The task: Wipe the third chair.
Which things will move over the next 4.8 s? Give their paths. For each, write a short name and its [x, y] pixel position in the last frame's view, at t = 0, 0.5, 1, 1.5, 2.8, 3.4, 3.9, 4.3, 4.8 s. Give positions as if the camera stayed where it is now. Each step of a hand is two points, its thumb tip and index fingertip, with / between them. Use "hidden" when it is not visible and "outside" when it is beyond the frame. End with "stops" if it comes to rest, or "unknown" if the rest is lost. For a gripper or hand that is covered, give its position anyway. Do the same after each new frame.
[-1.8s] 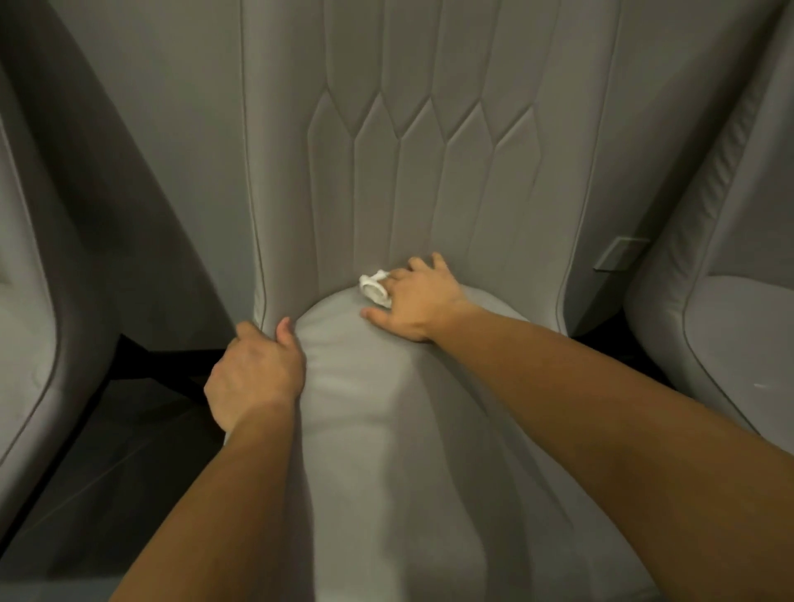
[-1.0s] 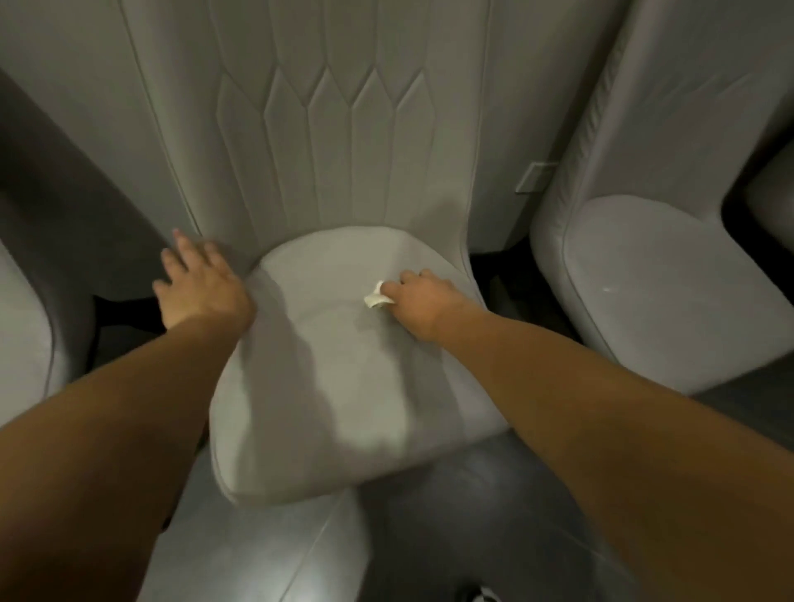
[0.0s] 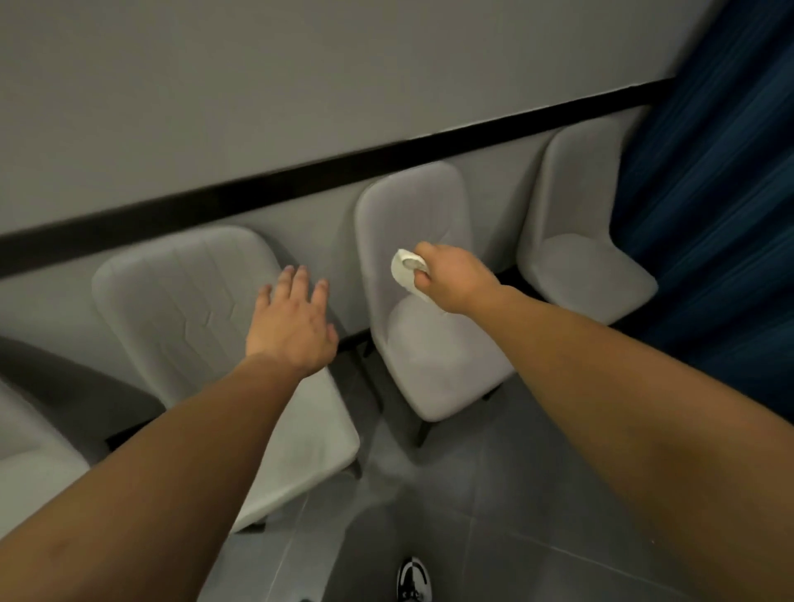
white cleaning cloth: [408, 271] [469, 255] [488, 240] [470, 254] [479, 246] [424, 288] [411, 311] [402, 313] [438, 291]
left hand: [332, 319]/[320, 272] [383, 301]/[377, 262] [389, 280]/[373, 242] [411, 290]/[393, 251] [457, 302]/[422, 286] [422, 325]/[389, 320] [395, 327]/[370, 331] [386, 328]/[378, 339] [386, 328]/[379, 339]
right hand: [420, 270]/[426, 265] [475, 256]/[485, 254] [492, 228]/[500, 227] [473, 247]/[483, 246] [484, 245]/[485, 243] [433, 298]/[428, 289] [409, 321]/[404, 309] [400, 321]/[392, 310] [422, 299]/[431, 288]

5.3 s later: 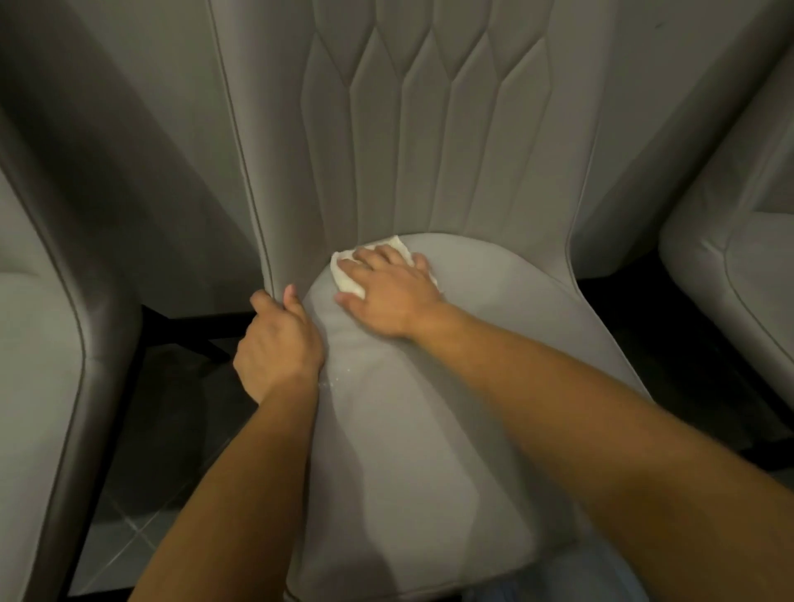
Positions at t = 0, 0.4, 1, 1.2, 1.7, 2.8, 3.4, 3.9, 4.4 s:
white cleaning cloth: [367, 264] [456, 297] [439, 308] [428, 262] [423, 286] [550, 338] [433, 460] [579, 433] [637, 425]
left hand: [284, 287]/[270, 311] [284, 290]/[268, 308] [311, 312]/[250, 291] [322, 333]/[264, 322] [295, 352]/[272, 364] [296, 352]/[272, 365] [300, 353]/[277, 365] [306, 357]/[276, 370] [299, 356]/[273, 371]
right hand: [340, 292]/[344, 258] [423, 323]/[426, 287] [395, 331]/[407, 291] [386, 277]/[399, 247] [387, 308]/[392, 272] [518, 357]/[524, 317] [397, 522]/[395, 447] [527, 452]/[537, 403] [603, 449]/[603, 399]

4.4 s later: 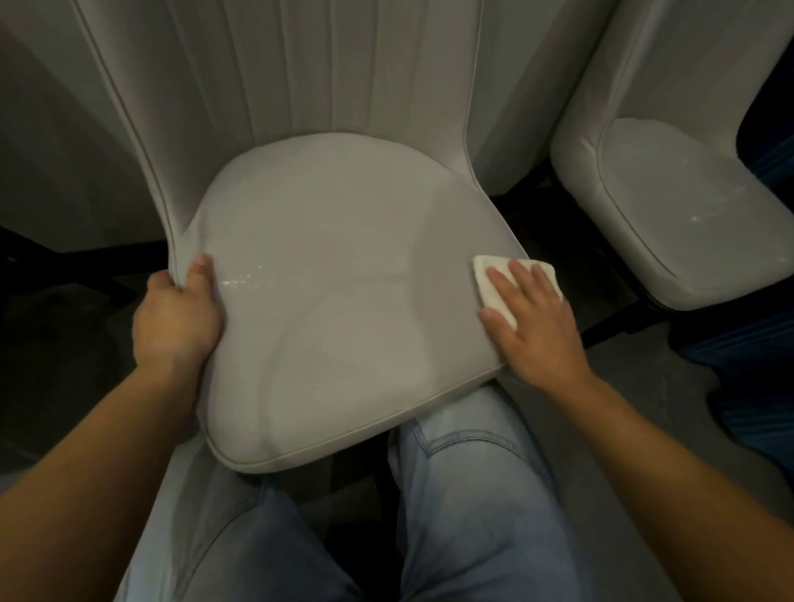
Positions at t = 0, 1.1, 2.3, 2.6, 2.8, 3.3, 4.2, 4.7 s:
white cleaning cloth: [514, 289] [245, 249] [213, 348] [200, 268] [212, 351] [252, 225] [279, 158] outside
left hand: [195, 255]/[173, 280] [141, 30]/[42, 19] [146, 42]/[74, 41] [146, 42]/[72, 29] [143, 39]/[73, 21] [145, 38]/[78, 19] [186, 168]/[156, 187] [153, 146]/[144, 185]
right hand: [486, 310]/[491, 275] [182, 279]/[192, 233] [159, 430]/[153, 385] [141, 322]/[139, 286] [178, 423]/[161, 392] [222, 261]/[211, 221] [270, 148]/[264, 142] [36, 25]/outside

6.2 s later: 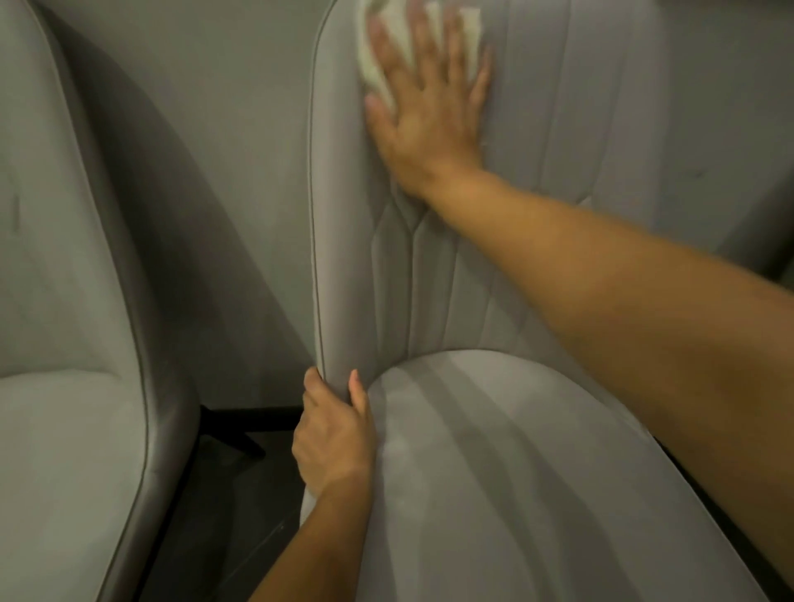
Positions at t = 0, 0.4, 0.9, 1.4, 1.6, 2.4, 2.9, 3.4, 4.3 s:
white cleaning cloth: [416, 47] [368, 75] [455, 76] [530, 176] [543, 196] [516, 274] [470, 321] [435, 360] [469, 421]
left hand: [355, 373]/[316, 371] [344, 377]/[308, 374] [346, 377]/[311, 376] [341, 379]/[306, 377] [343, 377]/[308, 376] [343, 378]/[311, 375] [343, 378]/[310, 375] [347, 374]/[316, 370] [350, 409]/[316, 400]
right hand: [371, 97]/[377, 30] [376, 128]/[344, 84] [407, 111]/[429, 55] [525, 209]/[502, 172] [512, 220]/[519, 172] [533, 306]/[494, 277] [451, 356]/[454, 318] [415, 382]/[426, 359] [463, 437]/[460, 425]

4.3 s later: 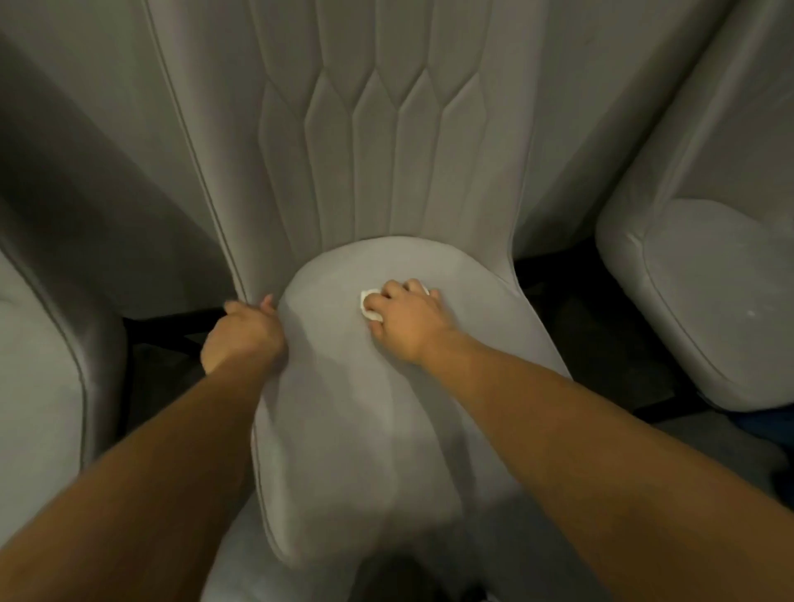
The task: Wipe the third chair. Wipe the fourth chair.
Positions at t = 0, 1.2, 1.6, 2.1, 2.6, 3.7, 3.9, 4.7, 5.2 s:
white cleaning cloth: [378, 303] hidden hidden outside outside outside [738, 275] [644, 223] [691, 260]

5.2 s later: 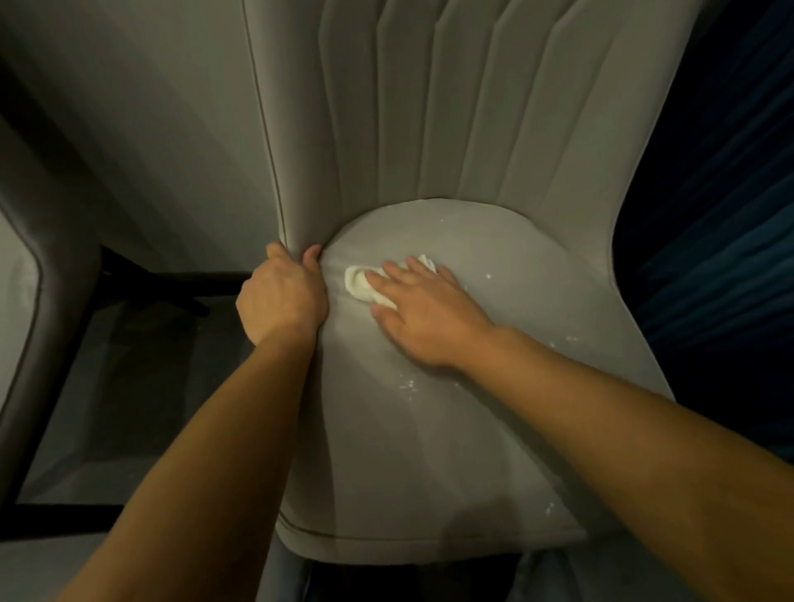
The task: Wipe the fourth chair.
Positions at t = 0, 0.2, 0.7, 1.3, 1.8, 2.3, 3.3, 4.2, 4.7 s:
white cleaning cloth: [378, 283] [408, 333] [379, 218] [461, 203] [404, 202] [359, 230] [400, 296] [467, 324] [472, 250]
left hand: [312, 243]/[288, 269] [311, 242]/[288, 269] [312, 242]/[290, 269] [310, 242]/[287, 271] [310, 241]/[286, 269] [312, 241]/[291, 268] [315, 298]/[279, 300] [363, 341]/[316, 297] [363, 337]/[320, 298]
right hand: [377, 303]/[368, 267] [393, 377]/[375, 322] [346, 238]/[348, 221] [447, 208]/[472, 198] [397, 209]/[399, 204] [363, 241]/[361, 224] [369, 324]/[378, 281] [453, 356]/[455, 307] [456, 272]/[457, 239]

